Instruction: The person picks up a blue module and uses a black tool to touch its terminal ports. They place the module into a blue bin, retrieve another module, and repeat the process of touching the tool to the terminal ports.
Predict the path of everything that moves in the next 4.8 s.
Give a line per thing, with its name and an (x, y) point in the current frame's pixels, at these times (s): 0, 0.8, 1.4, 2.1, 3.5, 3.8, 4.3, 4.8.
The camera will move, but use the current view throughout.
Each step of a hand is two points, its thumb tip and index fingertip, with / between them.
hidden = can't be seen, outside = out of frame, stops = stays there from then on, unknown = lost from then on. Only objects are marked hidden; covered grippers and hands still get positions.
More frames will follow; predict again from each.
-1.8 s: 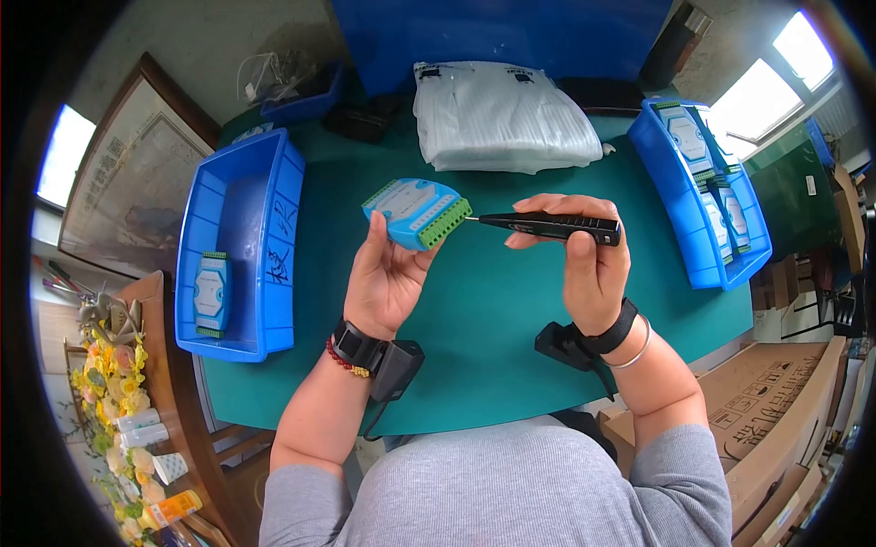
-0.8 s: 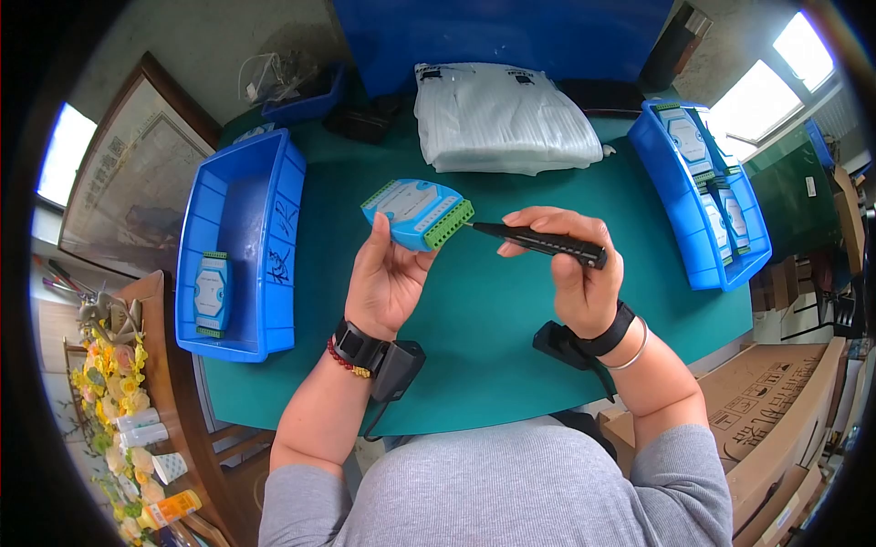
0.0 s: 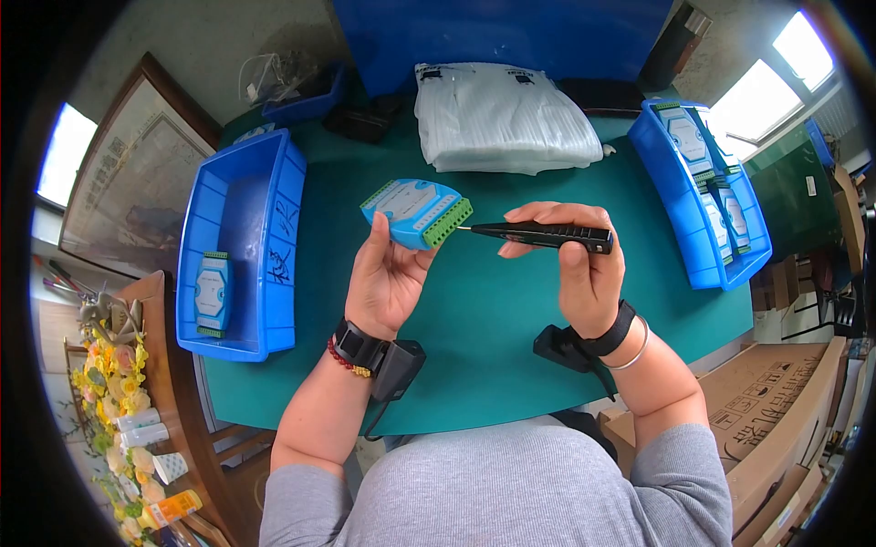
blue module with green terminals: (416, 213) (417, 213) (417, 214) (417, 213) (432, 234) (450, 273) (414, 243) (424, 246)
black pen-shaped tool: (539, 235) (532, 241) (530, 246) (528, 245) (516, 259) (537, 257) (538, 213) (515, 291)
left hand: (371, 213)/(403, 198) (375, 215)/(404, 200) (375, 214)/(404, 199) (378, 214)/(404, 199) (460, 284)/(406, 187) (394, 210)/(456, 224) (368, 210)/(431, 204) (371, 209)/(435, 209)
right hand: (564, 248)/(544, 216) (552, 258)/(534, 225) (545, 264)/(531, 231) (550, 260)/(531, 230) (495, 238)/(493, 238) (513, 249)/(506, 239) (547, 201)/(535, 199) (533, 308)/(513, 263)

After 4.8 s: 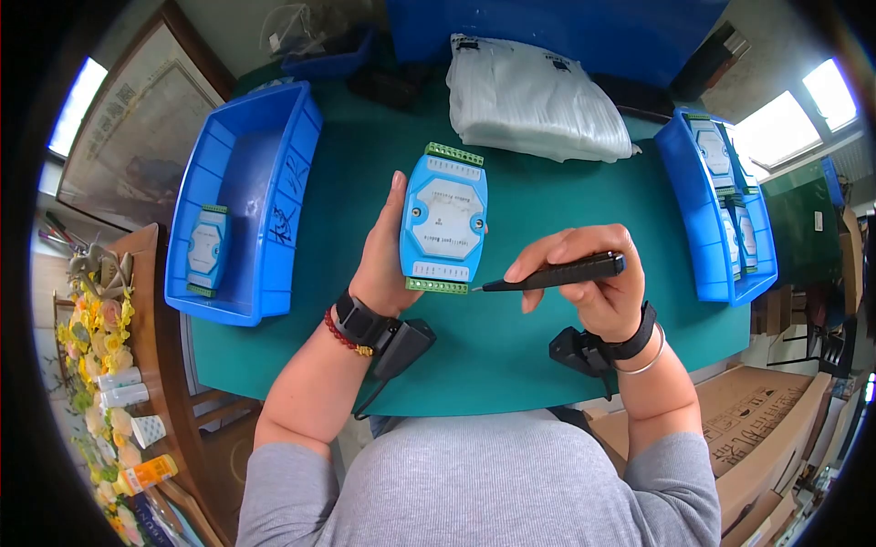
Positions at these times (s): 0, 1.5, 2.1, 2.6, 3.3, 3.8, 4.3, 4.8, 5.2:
black pen-shaped tool: (553, 276) (552, 267) (547, 293) (540, 317) (556, 296) (535, 289) (565, 278) (537, 307) (531, 297)
left hand: (394, 172)/(461, 181) (386, 177)/(452, 176) (397, 176)/(461, 180) (407, 178)/(467, 189) (403, 177)/(465, 183) (402, 177)/(463, 183) (397, 176)/(458, 179) (406, 176)/(468, 185) (412, 177)/(471, 189)
right hand: (571, 296)/(553, 246) (519, 290)/(558, 249) (531, 311)/(536, 283) (532, 341)/(530, 312) (538, 318)/(552, 283) (514, 309)/(532, 274) (536, 296)/(563, 259) (523, 325)/(528, 299) (506, 313)/(524, 283)

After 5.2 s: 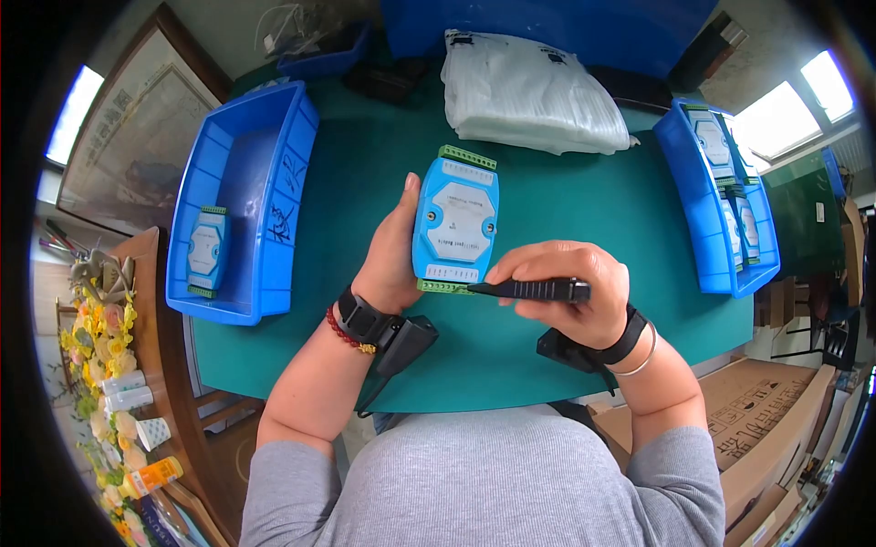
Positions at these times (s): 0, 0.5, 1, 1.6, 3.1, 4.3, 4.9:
black pen-shaped tool: (528, 290) (535, 301) (524, 320) (531, 311) (524, 317) (520, 328) (511, 315)
left hand: (408, 173)/(468, 183) (401, 173)/(464, 180) (410, 173)/(471, 185) (402, 171)/(465, 181) (410, 174)/(470, 184) (418, 175)/(476, 190) (426, 178)/(484, 197)
right hand: (504, 307)/(520, 275) (520, 318)/(528, 285) (512, 338)/(519, 312) (515, 330)/(529, 297) (512, 335)/(522, 307) (509, 354)/(522, 316) (489, 332)/(499, 297)

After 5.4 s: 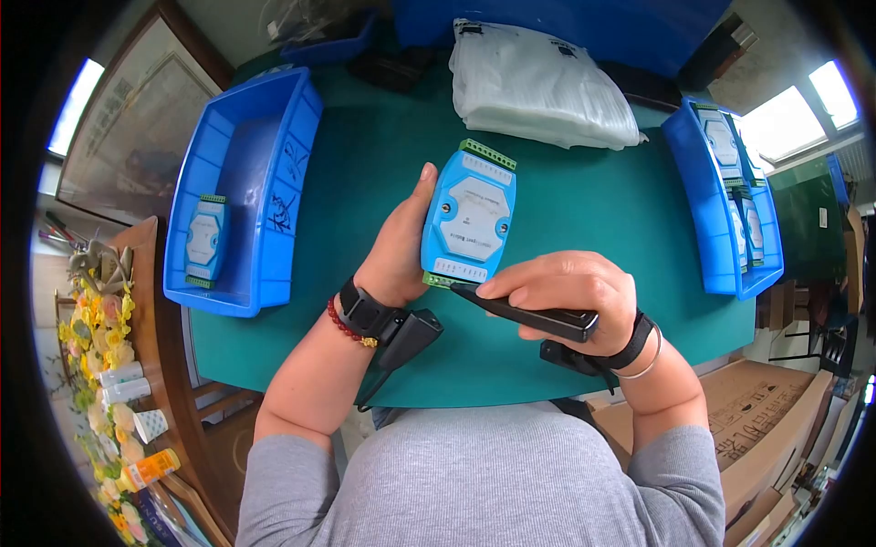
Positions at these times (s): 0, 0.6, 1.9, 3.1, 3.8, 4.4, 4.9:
blue module with green terminals: (469, 216) (472, 216) (465, 206) (456, 174) stops
black pen-shaped tool: (524, 312) (526, 294) (532, 273) (621, 194) (622, 194) (616, 185) (600, 210)
left hand: (426, 167)/(487, 181) (429, 167)/(488, 184) (409, 163)/(474, 173) (417, 165)/(457, 157) (403, 158)/(455, 159) (408, 162)/(459, 162) (411, 162)/(459, 163)
right hand: (511, 334)/(524, 295) (500, 315)/(519, 280) (507, 294)/(529, 256) (641, 206)/(626, 178) (642, 204)/(630, 175) (640, 194)/(623, 172) (604, 215)/(604, 191)

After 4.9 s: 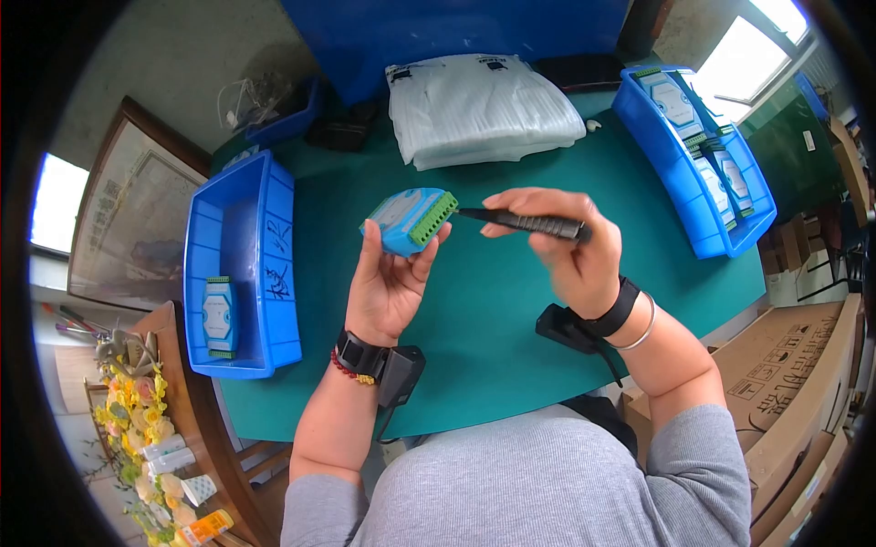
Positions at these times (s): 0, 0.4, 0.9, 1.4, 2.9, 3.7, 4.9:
black pen-shaped tool: (523, 223) (534, 193) (534, 209) (516, 242) (521, 229) (524, 217) (504, 253)
right hand: (528, 226)/(523, 203) (566, 187)/(541, 175) (551, 213)/(536, 192) (512, 249)/(513, 223) (521, 245)/(518, 212) (542, 221)/(523, 196) (507, 275)/(499, 234)

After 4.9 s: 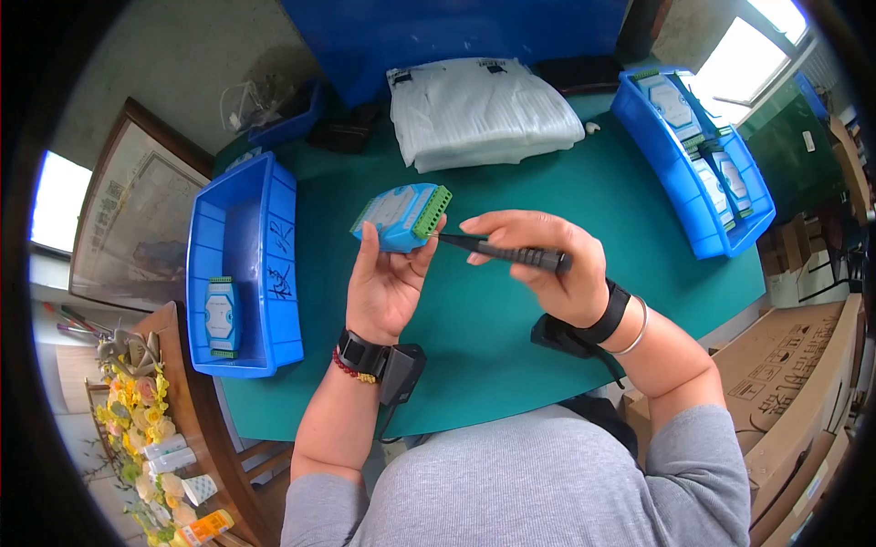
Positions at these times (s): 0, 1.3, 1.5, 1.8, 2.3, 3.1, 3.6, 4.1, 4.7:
blue module with green terminals: (402, 216) (431, 248) (608, 172) (758, 168) (744, 170) stops
black pen-shaped tool: (504, 252) (479, 242) (650, 176) (768, 172) (771, 146) (560, 204) (535, 163) (529, 191) (506, 265)
blue module with green terminals: (222, 317) (222, 317) (222, 317) (222, 317) (226, 314) (163, 349) (375, 242) (390, 257) (401, 256)
left hand: (363, 222)/(403, 204) (456, 300)/(425, 227) (340, 311)/(305, 210) (173, 272)/(177, 258) (222, 293)/(211, 280) (153, 256)/(178, 232) (336, 236)/(371, 205) (329, 234)/(407, 204) (333, 237)/(423, 215)
right hand: (507, 273)/(499, 233) (478, 313)/(469, 201) (633, 257)/(642, 160) (752, 199)/(767, 189) (760, 147)/(763, 133) (549, 166)/(536, 189) (563, 137)/(545, 135) (577, 153)/(538, 151) (541, 268)/(515, 230)

